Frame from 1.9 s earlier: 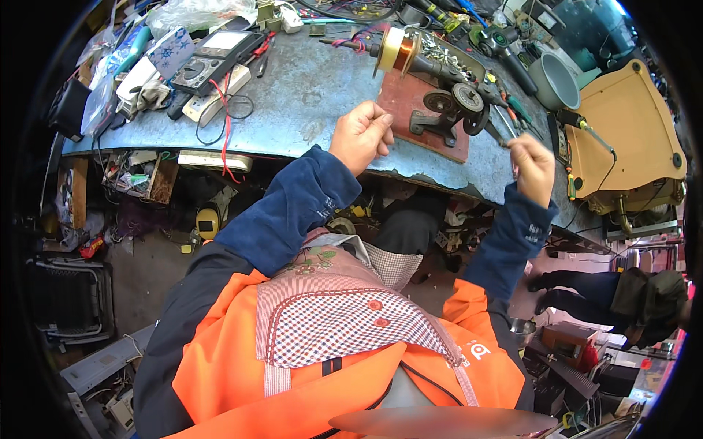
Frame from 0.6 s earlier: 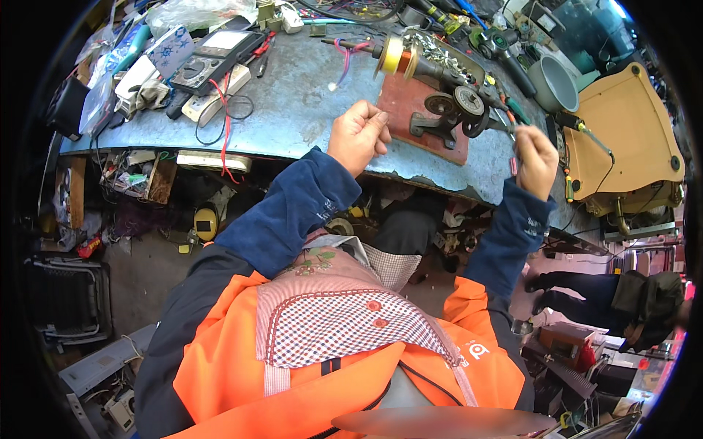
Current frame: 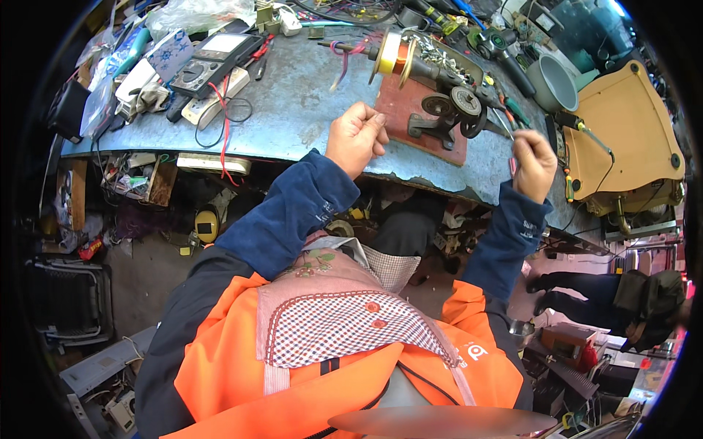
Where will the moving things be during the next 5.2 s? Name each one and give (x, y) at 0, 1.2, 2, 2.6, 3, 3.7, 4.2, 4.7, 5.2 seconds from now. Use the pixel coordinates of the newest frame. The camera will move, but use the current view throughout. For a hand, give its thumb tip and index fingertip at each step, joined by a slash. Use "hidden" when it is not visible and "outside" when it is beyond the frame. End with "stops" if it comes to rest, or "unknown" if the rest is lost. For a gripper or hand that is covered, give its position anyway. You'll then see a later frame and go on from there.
right hand: (516, 139)/(514, 134) (513, 138)/(509, 135) (503, 103)/(499, 101) (503, 107)/(501, 104) (509, 148)/(504, 143) (519, 121)/(514, 116) (504, 159)/(500, 157) (478, 154)/(479, 150) (486, 127)/(488, 123)

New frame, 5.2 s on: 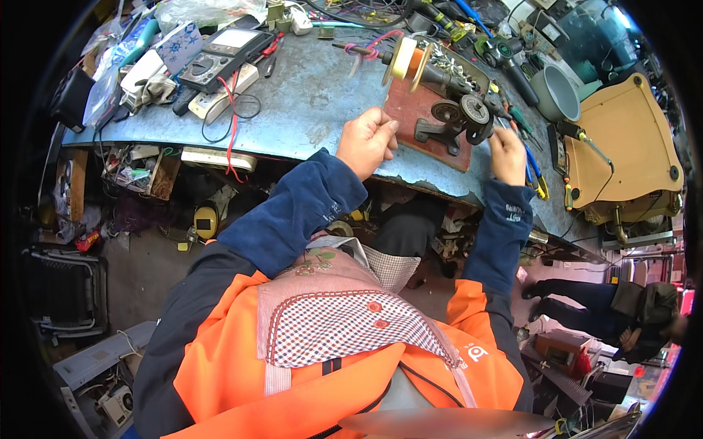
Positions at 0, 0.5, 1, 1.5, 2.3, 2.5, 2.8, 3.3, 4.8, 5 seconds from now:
right hand: (491, 133)/(493, 129) (502, 116)/(499, 114) (519, 116)/(515, 111) (519, 140)/(518, 136) (512, 110)/(509, 106) (484, 150)/(484, 144) (523, 129)/(517, 126) (502, 166)/(501, 163) (502, 119)/(501, 116) (487, 161)/(486, 156)

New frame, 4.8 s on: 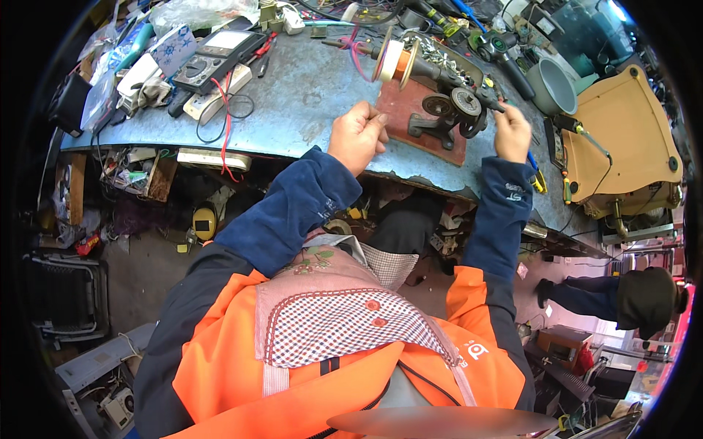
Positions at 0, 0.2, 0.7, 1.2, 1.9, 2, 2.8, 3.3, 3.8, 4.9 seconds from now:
right hand: (497, 113)/(496, 110) (482, 156)/(481, 151) (482, 131)/(481, 130) (501, 111)/(500, 108) (495, 113)/(494, 112) (482, 133)/(484, 133) (495, 156)/(494, 154) (481, 152)/(481, 149) (483, 126)/(483, 125) (504, 108)/(501, 105)

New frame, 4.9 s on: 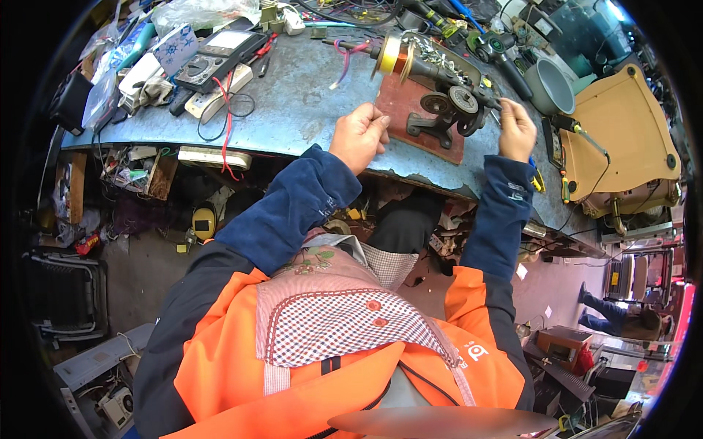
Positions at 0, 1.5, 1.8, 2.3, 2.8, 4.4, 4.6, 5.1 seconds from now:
hand-cranked coil winder with red base: (448, 109) (449, 110) (447, 110) (440, 108) (436, 102) stops
copper wire bobbin with yellow tape: (394, 57) (397, 56) (392, 62) (384, 62) (378, 47) (367, 50) stops
left hand: (385, 121)/(383, 128) (382, 118)/(381, 126) (381, 117)/(380, 125) (379, 120)/(378, 127) (366, 150)/(367, 157) (366, 117)/(372, 123) (367, 120)/(372, 127) (368, 123)/(372, 130)
right hand: (501, 107)/(498, 104) (479, 153)/(478, 150) (512, 113)/(507, 110) (485, 112)/(483, 109) (484, 112)/(484, 111) (474, 126)/(474, 130) stops

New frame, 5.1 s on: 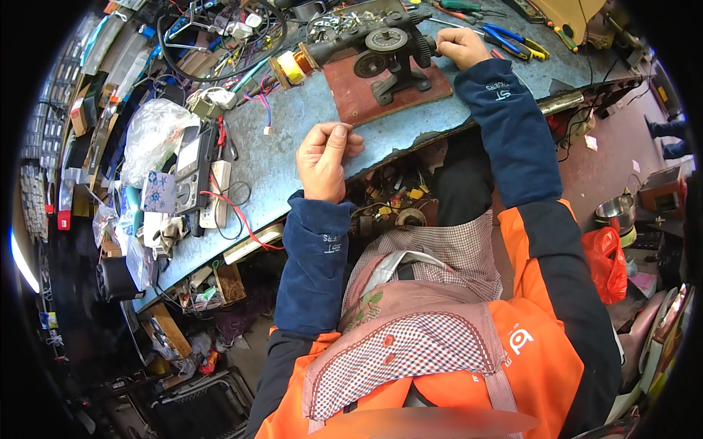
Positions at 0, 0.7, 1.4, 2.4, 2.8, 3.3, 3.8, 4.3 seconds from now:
hand-cranked coil winder with red base: (386, 60) (378, 62) (385, 61) (402, 55) stops
copper wire bobbin with yellow tape: (294, 67) (287, 68) (297, 66) (323, 58) (317, 60) stops
left hand: (340, 128)/(349, 129) (336, 127)/(344, 127) (312, 117)/(326, 110) (346, 120)/(354, 122) stops
right hand: (438, 47)/(438, 50) (436, 46)/(440, 49) (439, 47)/(442, 49) (447, 54)/(448, 59) (448, 61)/(447, 61) (471, 66)/(468, 64) (442, 25)/(440, 19) (458, 11)/(452, 11)

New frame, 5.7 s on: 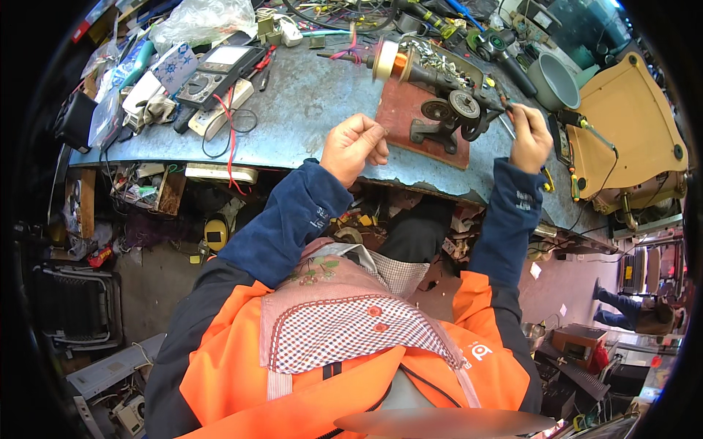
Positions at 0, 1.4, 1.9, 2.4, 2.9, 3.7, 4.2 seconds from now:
right hand: (517, 108)/(514, 106) (499, 111)/(499, 108) (517, 108)/(514, 104) (517, 139)/(514, 134) (491, 165)/(489, 162) (519, 118)/(516, 116) (497, 167)/(495, 164)

